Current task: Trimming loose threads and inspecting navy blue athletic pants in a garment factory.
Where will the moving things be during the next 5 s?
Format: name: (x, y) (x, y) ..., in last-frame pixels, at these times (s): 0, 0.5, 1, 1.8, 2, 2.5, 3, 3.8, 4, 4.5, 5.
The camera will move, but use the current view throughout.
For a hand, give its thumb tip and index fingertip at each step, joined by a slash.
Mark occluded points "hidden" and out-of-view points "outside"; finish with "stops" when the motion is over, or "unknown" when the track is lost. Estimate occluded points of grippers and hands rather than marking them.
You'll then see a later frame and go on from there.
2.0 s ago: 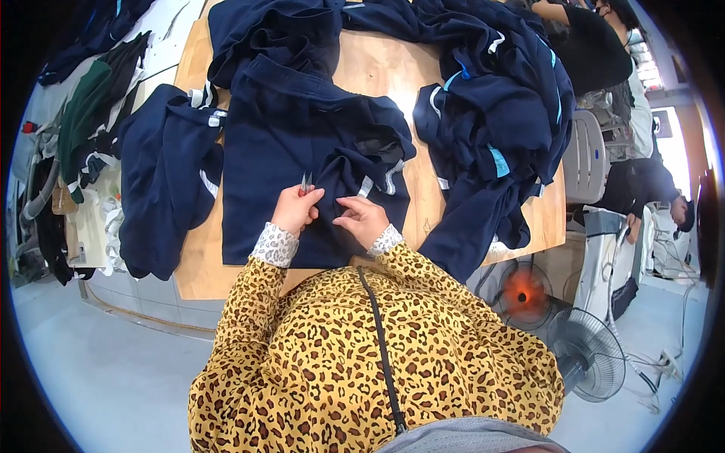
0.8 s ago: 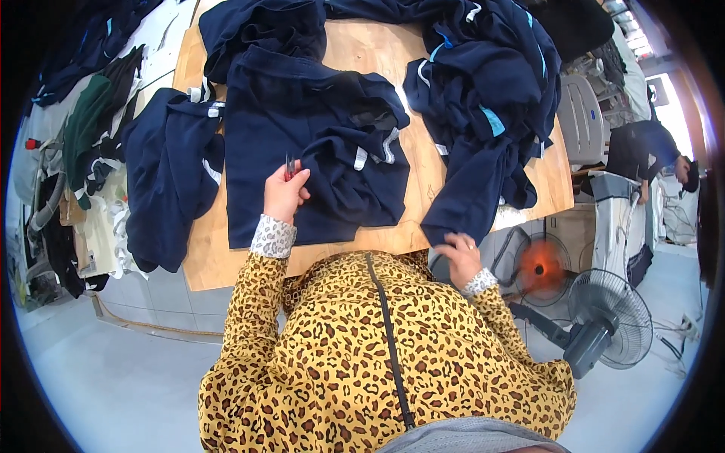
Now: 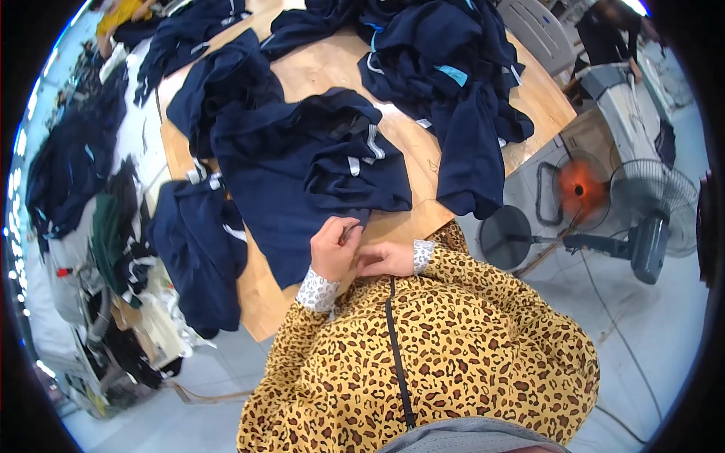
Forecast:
small metal thread snips: (347, 233) (357, 221) (350, 202) (340, 174) (338, 167) (324, 150) (323, 144) (340, 148) (344, 154) (348, 153) (331, 165)
navy athletic shorts: (306, 181) (310, 153) (317, 152) (309, 149) (305, 152) (303, 145) stops
left hand: (358, 228)/(354, 221) (361, 206)/(360, 201) (363, 158)/(364, 160) (361, 164)/(350, 148) (357, 165)/(345, 150) (344, 148)/(339, 141) (345, 139)/(348, 144) (348, 159)/(335, 134) (350, 164)/(337, 144) (353, 163)/(342, 145) (351, 159)/(338, 150)
right hand: (364, 271)/(351, 262) (392, 169)/(396, 138) (392, 160)/(390, 137) (380, 144)/(384, 135) (374, 139)/(378, 129) (367, 134)/(364, 119) (362, 142)/(365, 110) (360, 140)/(358, 142) (360, 140)/(358, 143) (362, 142)/(360, 142) (380, 128)/(378, 127)

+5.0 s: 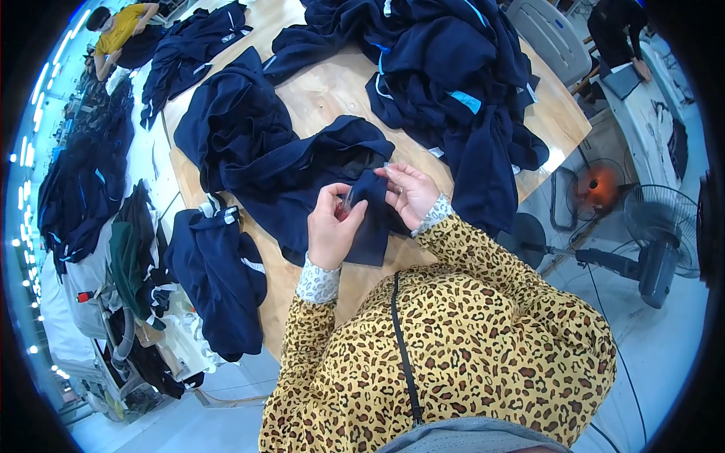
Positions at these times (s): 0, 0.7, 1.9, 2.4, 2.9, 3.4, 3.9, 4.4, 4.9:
small metal thread snips: (342, 208) (336, 191) (356, 215) (359, 210) (337, 214) (334, 209) (331, 204) (328, 199) (342, 206)
left hand: (362, 202)/(349, 193) (355, 187)/(359, 189) (378, 212)/(364, 207) (383, 212)/(367, 197) (364, 212)/(346, 198) (368, 217)/(363, 207) (366, 206)/(364, 206) (353, 199)/(353, 198) (368, 201)/(365, 200)
right hand: (390, 166)/(388, 165) (380, 189)/(378, 170) (385, 189)/(383, 168) (385, 198)/(379, 168) (386, 196)/(379, 175) (387, 200)/(382, 192) (387, 208)/(381, 203) stops

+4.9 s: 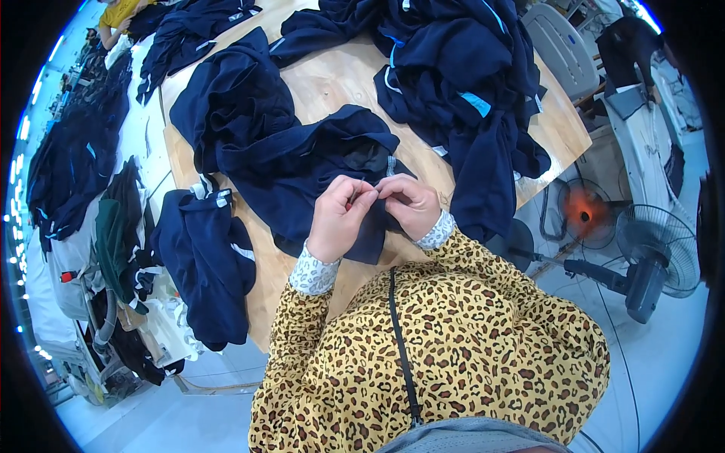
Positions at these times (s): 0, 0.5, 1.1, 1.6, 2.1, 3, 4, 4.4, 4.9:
small metal thread snips: (343, 197) (356, 205) (366, 203) (365, 204) (351, 221) (324, 191) (243, 242) (248, 257) (254, 265)
navy athletic shorts: (314, 180) (313, 181) (315, 180) (314, 181) (314, 180) (313, 183) (314, 192) (318, 201) (317, 201)
left hand: (371, 194)/(368, 192) (366, 217)/(350, 196) (374, 217)/(358, 198) (373, 217)/(359, 199) (384, 222)/(357, 202) (337, 186)/(340, 191) (258, 236)/(255, 234) (265, 250)/(265, 248) (265, 256)/(267, 254)
right hand: (387, 200)/(383, 195) (392, 195)/(389, 191) (390, 197)/(388, 192) (390, 197)/(389, 192) (394, 195)/(393, 187) (389, 190)/(380, 192) (414, 194)/(415, 185) (387, 239)/(394, 230) (405, 188)/(408, 190)

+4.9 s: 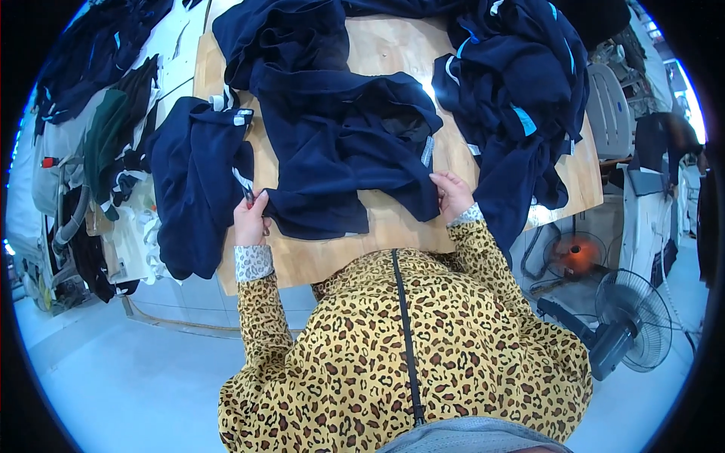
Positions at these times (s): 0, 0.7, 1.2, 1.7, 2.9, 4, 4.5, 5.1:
small metal thread snips: (249, 197) (260, 195) (346, 168) (288, 141) hidden hidden (163, 127) (287, 110)
navy athletic shorts: (340, 153) (344, 150) (345, 148) (348, 148) (372, 165) (218, 321) (354, 141) (387, 159)
left hand: (265, 191)/(266, 190) (265, 190)/(263, 175) (366, 168)/(363, 166) (298, 130)/(301, 130) (293, 106)/(299, 89) (125, 388)/(101, 369) (194, 131)/(194, 107) (309, 104)/(307, 103)
right hand: (430, 172)/(432, 175) (423, 176)/(425, 171) (393, 154)/(386, 155) (400, 217)/(397, 215) (437, 100)/(438, 82) (302, 351)/(267, 327) (476, 88)/(461, 96) (467, 131)/(454, 135)

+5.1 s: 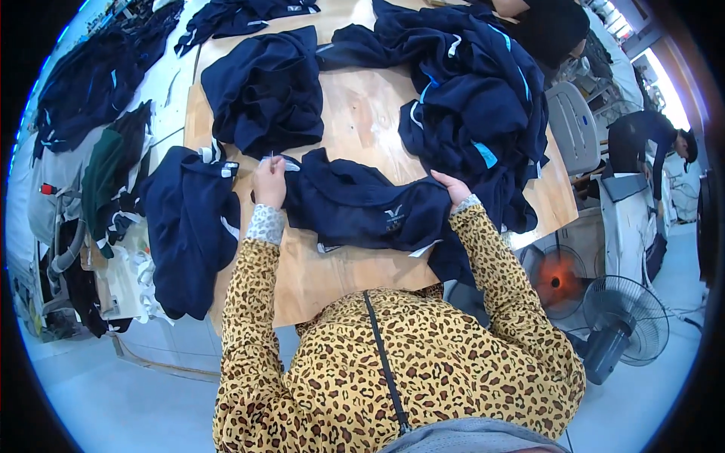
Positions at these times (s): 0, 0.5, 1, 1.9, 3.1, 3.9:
small metal thread snips: (272, 162) (316, 167) (317, 175) (275, 222) (312, 254) hidden
navy athletic shorts: (362, 206) (367, 214) (363, 217) (358, 224) (352, 226) (357, 233)
left hand: (291, 157)/(290, 155) (320, 175)/(308, 169) (325, 184)/(309, 169) (295, 224)/(292, 214) (311, 263)/(304, 235) (337, 212)/(352, 207)
right hand: (436, 174)/(425, 179) (437, 210)/(434, 196) (417, 264)/(426, 252) (468, 210)/(450, 204) (434, 237)/(432, 219) (359, 233)/(357, 211)

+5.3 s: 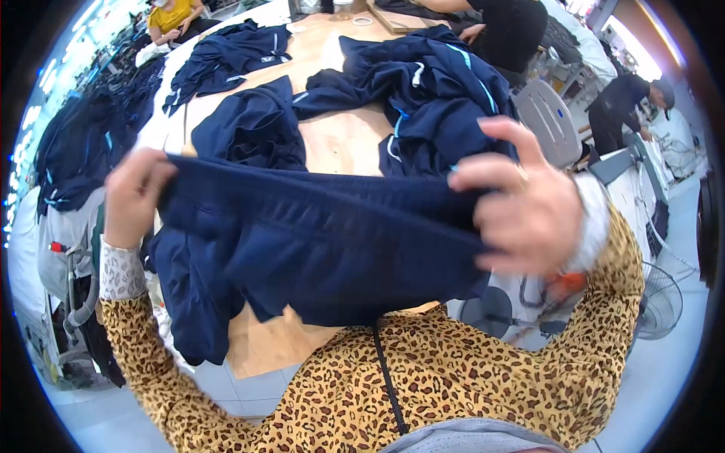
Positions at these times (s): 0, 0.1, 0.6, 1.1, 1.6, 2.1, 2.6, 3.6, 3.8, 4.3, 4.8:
small metal thread snips: hidden hidden hidden hidden hidden (301, 267) (304, 267) (277, 267) (252, 284) (238, 285) (234, 282)
navy athletic shorts: (328, 238) (322, 195) (299, 92) (231, 104) (260, 135) stops
navy athletic shorts: (468, 238) (468, 238) (468, 238) (468, 238) (468, 238) (472, 245) (501, 228) (407, 223) (349, 265) (361, 254) (355, 255)
left hand: (149, 159)/(147, 153) (131, 165)/(130, 159) (74, 126)/(79, 110) (109, 29)/(105, 37) (218, 208)/(215, 198) (307, 263)/(302, 258) (308, 263)/(304, 260) (289, 260)/(281, 237) (264, 274)/(259, 264) (254, 279)/(246, 272) (258, 282)/(253, 276)
right hand: (500, 233)/(516, 216) (492, 164)/(512, 144) (528, 29)/outside outside (393, 122)/(394, 115) (473, 230)/(486, 225) (540, 194)/(537, 196) (569, 151)/(547, 77) (456, 206)/(444, 179) (461, 167)/(446, 146) (467, 190)/(471, 173)

